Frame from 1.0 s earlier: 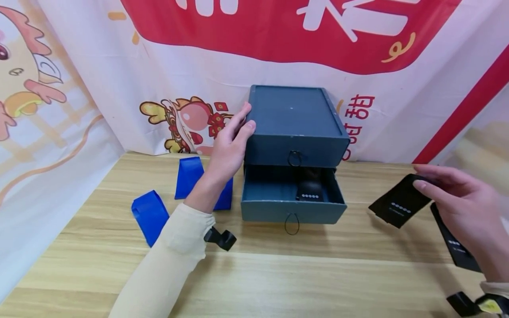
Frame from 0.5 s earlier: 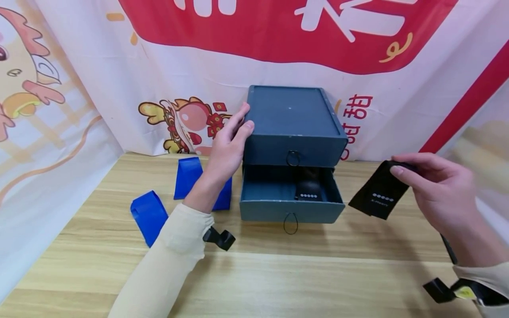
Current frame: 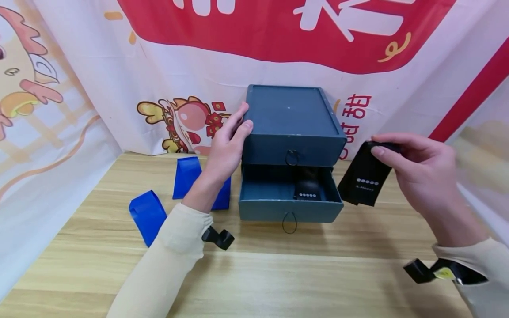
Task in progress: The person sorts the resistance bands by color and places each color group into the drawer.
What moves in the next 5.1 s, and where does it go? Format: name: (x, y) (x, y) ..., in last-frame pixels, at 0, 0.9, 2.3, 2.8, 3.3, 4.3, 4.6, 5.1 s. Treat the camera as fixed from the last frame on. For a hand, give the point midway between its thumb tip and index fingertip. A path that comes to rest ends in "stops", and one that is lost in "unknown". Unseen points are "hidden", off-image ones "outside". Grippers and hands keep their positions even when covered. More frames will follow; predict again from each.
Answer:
black resistance band: (366, 175) (335, 159) (297, 188) (290, 190) (286, 189) stops
right hand: (370, 142) (334, 120) (295, 175) (287, 189) (287, 183) (293, 179) (306, 174) (353, 160)

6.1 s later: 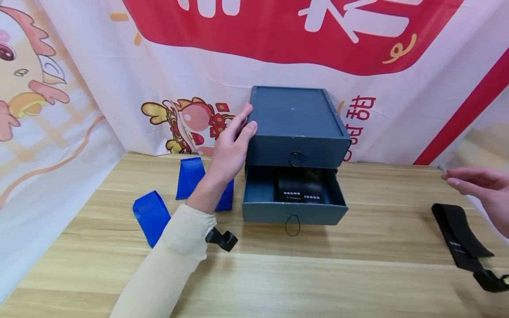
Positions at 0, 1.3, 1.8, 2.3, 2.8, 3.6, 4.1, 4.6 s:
black resistance band: (459, 234) (456, 234) (456, 234) (447, 225) (429, 203) (395, 182) (400, 170) (387, 158)
right hand: (440, 174) (431, 202) (435, 202) (433, 192) (426, 175) (391, 153) (379, 138) (372, 120)

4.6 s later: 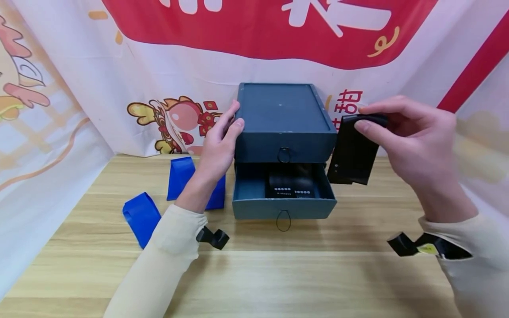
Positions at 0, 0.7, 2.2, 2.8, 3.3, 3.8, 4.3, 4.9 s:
black resistance band: (355, 152) (306, 161) (267, 182) stops
right hand: (356, 114) (303, 126) (260, 174) (265, 185) (267, 180) (269, 180) (279, 187) (282, 221)

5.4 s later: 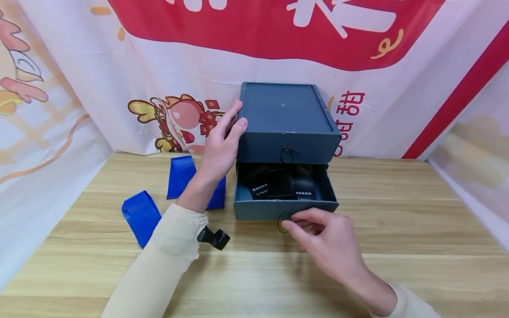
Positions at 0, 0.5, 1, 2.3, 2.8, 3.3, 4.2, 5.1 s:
dark blue-gray drawer with loop pull: (285, 197) (285, 193) (283, 185) (282, 174) stops
right hand: (279, 224) (280, 216) (280, 201) (277, 182) (285, 182) (276, 195) (272, 199) (276, 211)

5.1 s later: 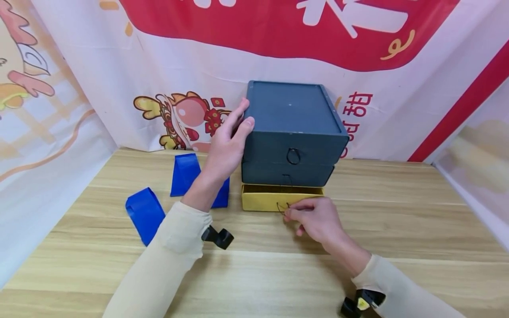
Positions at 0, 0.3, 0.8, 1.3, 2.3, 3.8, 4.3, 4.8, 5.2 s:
yellow drawer with loop pull: (282, 199) (283, 203) (283, 208) stops
right hand: (281, 211) (281, 220) (281, 232) (282, 240) (279, 242) (339, 154) (332, 105) (322, 106) (321, 108)

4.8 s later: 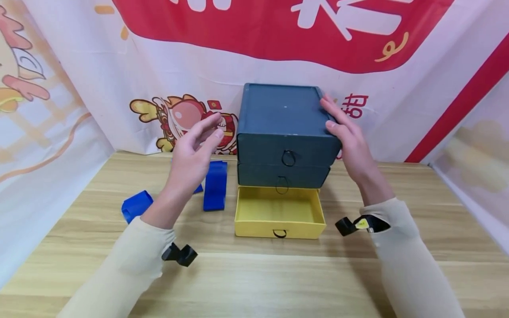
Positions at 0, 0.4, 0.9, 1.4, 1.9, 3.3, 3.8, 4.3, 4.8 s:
blue resistance band: (137, 207) (137, 207) (137, 207) (137, 207) (137, 207) (144, 220) (151, 198) (181, 194) (223, 186)
left hand: (216, 122) (185, 141) (148, 164) (133, 180) (129, 192) (125, 193) (136, 175) (165, 164) (210, 151)

